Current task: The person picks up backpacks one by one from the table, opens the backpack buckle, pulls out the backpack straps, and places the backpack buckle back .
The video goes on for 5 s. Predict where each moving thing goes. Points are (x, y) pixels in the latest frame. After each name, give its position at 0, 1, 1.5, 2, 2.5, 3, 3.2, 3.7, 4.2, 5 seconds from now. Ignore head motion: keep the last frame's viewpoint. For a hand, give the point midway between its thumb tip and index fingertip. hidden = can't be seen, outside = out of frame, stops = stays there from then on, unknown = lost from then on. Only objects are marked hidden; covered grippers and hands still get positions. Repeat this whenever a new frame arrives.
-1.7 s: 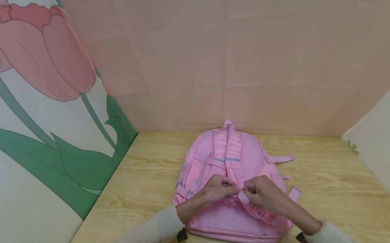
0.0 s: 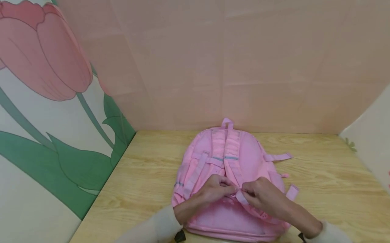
right hand: (253, 196) (253, 199) (253, 196) (251, 195) (253, 200) (254, 198) (252, 196) (259, 193) (247, 189) (251, 192)

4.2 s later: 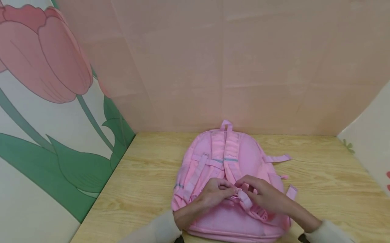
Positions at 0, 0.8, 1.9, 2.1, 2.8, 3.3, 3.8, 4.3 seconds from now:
left hand: (245, 190) (244, 190) (242, 188) (240, 188) (238, 185) (236, 184) stops
right hand: (247, 190) (251, 193) (258, 193) (258, 194) (261, 193) (263, 193) stops

